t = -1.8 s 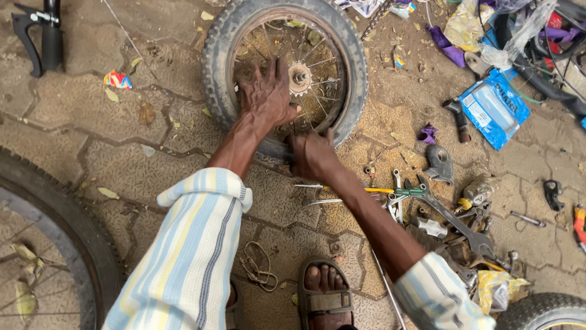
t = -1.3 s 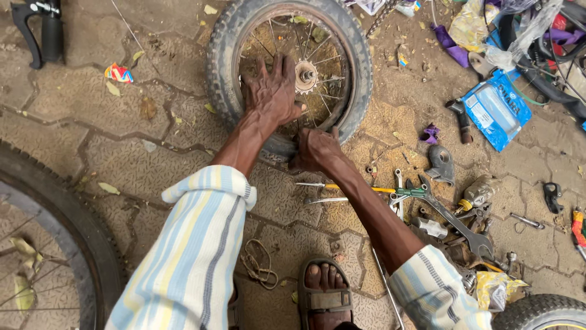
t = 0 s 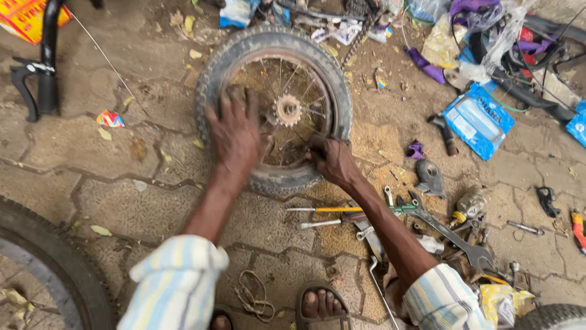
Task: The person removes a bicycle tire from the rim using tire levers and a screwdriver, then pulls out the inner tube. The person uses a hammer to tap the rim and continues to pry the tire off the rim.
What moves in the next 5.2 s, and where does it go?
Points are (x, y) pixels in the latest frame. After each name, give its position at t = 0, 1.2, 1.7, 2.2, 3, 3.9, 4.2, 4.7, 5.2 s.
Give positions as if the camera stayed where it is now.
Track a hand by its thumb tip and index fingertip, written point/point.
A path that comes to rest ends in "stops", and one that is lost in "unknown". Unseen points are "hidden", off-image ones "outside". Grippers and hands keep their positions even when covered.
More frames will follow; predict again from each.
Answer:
small bicycle wheel with knobby tire: (275, 110) (269, 117) (271, 122) (269, 118) (273, 116) (270, 114) (268, 114) (261, 117) (269, 120)
black rubber inner tube: (302, 159) (279, 101) (285, 127) (268, 151) (311, 133) (382, 127) (521, 150) (502, 122) (351, 124)
left hand: (266, 130)/(251, 91) (270, 133)/(276, 110) (256, 114)/(254, 98) (256, 111)/(258, 108) (226, 66)/(201, 56) (221, 80)/(209, 47) (231, 82)/(206, 47) (214, 112)/(188, 115) (324, 148)/(324, 137)
right hand: (310, 148)/(307, 149) (275, 151)/(267, 135) (286, 74)/(291, 79) (272, 144)/(259, 136) (270, 108)/(276, 81) (390, 135)/(387, 130) outside outside unknown

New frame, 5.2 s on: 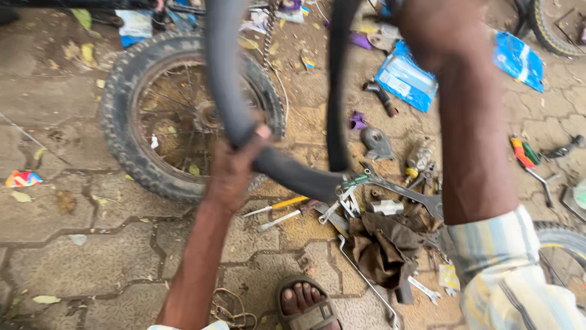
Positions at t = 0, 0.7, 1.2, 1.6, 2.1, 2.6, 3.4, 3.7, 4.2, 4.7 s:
black rubber inner tube: (279, 101) (249, 124) (244, 121) (245, 120) (246, 120) (246, 121) (246, 121) (245, 121) (245, 124) (246, 129)
left hand: (256, 134)/(258, 122) (230, 171)/(220, 167) (225, 168)/(214, 164) (225, 166)/(214, 160) (228, 167)/(215, 162) (227, 166)/(215, 161) (224, 168)/(216, 162) (225, 168)/(216, 162) (232, 174)/(217, 163) (229, 172)/(216, 162)

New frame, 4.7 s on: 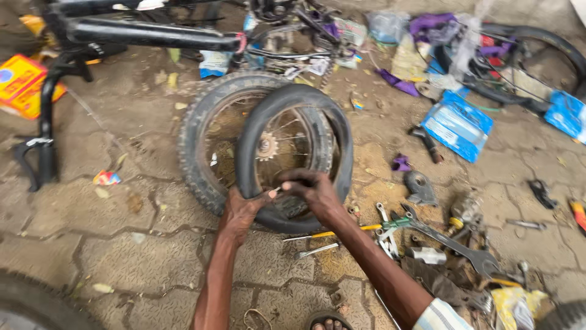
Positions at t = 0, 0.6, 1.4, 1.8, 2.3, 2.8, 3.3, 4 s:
left hand: (273, 197)/(260, 185) (278, 191)/(259, 182) (158, 165)/(150, 171) (190, 175)/(182, 180) (274, 200)/(254, 183) stops
right hand: (287, 188)/(282, 182) (287, 183)/(287, 184) (287, 185)/(285, 184) (289, 184)/(286, 182) (300, 188)/(291, 181) (298, 188)/(293, 183) (293, 196)/(285, 189) (285, 187)/(290, 197)

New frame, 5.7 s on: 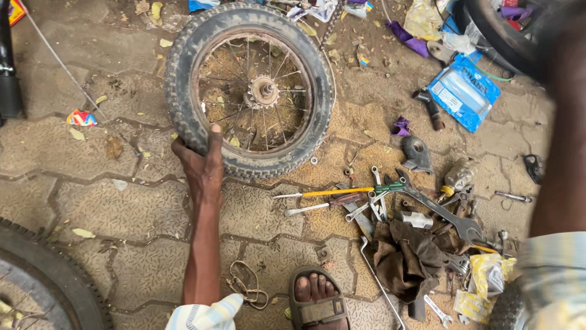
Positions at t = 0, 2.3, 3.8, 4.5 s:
small bicycle wheel with knobby tire: (250, 92) (266, 72) (262, 58) (261, 52)
black rubber inner tube: (513, 37) (422, 65) stops
flat screwdriver with brown handle: (327, 204) (327, 204) (335, 34) (303, 37)
left hand: (217, 132)/(184, 137) (310, 31)/(249, 23) outside/(237, 14) outside/(240, 17)
right hand: (533, 34)/(541, 1) (332, 63)/(358, 23) (346, 46)/(340, 33) (319, 48)/(335, 70)

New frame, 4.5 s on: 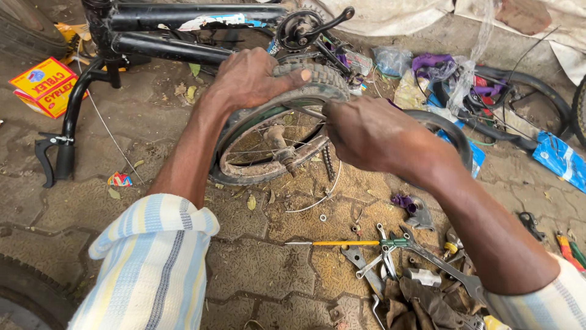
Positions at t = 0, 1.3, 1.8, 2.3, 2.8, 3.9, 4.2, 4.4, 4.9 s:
flat screwdriver with brown handle: (320, 116) (307, 105) (308, 105) (302, 108) (300, 107) (317, 67) (308, 54) (301, 53) (282, 50)
left hand: (306, 84)/(264, 97) (308, 62)/(268, 71) (303, 60)/(262, 66) (301, 45)/(268, 69) (290, 45)/(269, 76) (340, 95)/(284, 100) (331, 56)/(312, 61) (310, 54)/(291, 73) (303, 57)/(278, 79)
right hand: (333, 123)/(347, 140) (315, 118)/(313, 125) (314, 122)/(307, 119) (302, 121)/(303, 109) (308, 139)/(309, 112) (314, 75)/(318, 70) (323, 74)/(333, 69) (325, 86)/(338, 85) (376, 189)/(371, 196)

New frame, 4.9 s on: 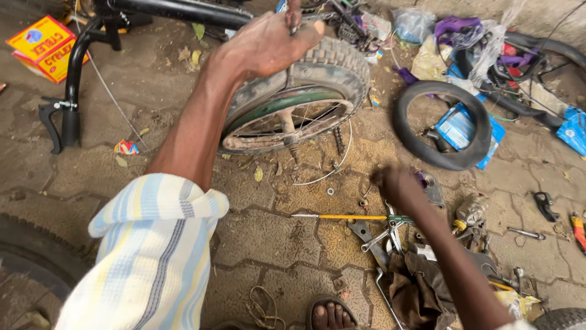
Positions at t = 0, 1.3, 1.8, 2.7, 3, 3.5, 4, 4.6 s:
small bicycle wheel with knobby tire: (293, 96) (301, 109) (309, 106) (305, 105) (300, 107) (299, 108) (303, 107) (296, 102)
long yellow screwdriver with green handle: (353, 217) (409, 164) (430, 155) (396, 124) (399, 127) (416, 148) (406, 168) (407, 137)
flat screwdriver with brown handle: (293, 32) hidden hidden hidden (327, 53) (335, 54) (335, 42) (314, 43)
left hand: (314, 36)/(288, 58) (334, 35)/(326, 38) (356, 40)/(360, 32) (347, 21)/(340, 40) (348, 21)/(338, 42) (351, 19)/(336, 42) (355, 35)/(335, 17) (331, 15)/(322, 26)
right hand: (382, 168)/(377, 175) (459, 218)/(451, 183) (504, 207)/(489, 174) (469, 180)/(447, 144) (466, 187)/(448, 150) (460, 199)/(465, 202) (461, 223)/(452, 232) (466, 201)/(452, 155)

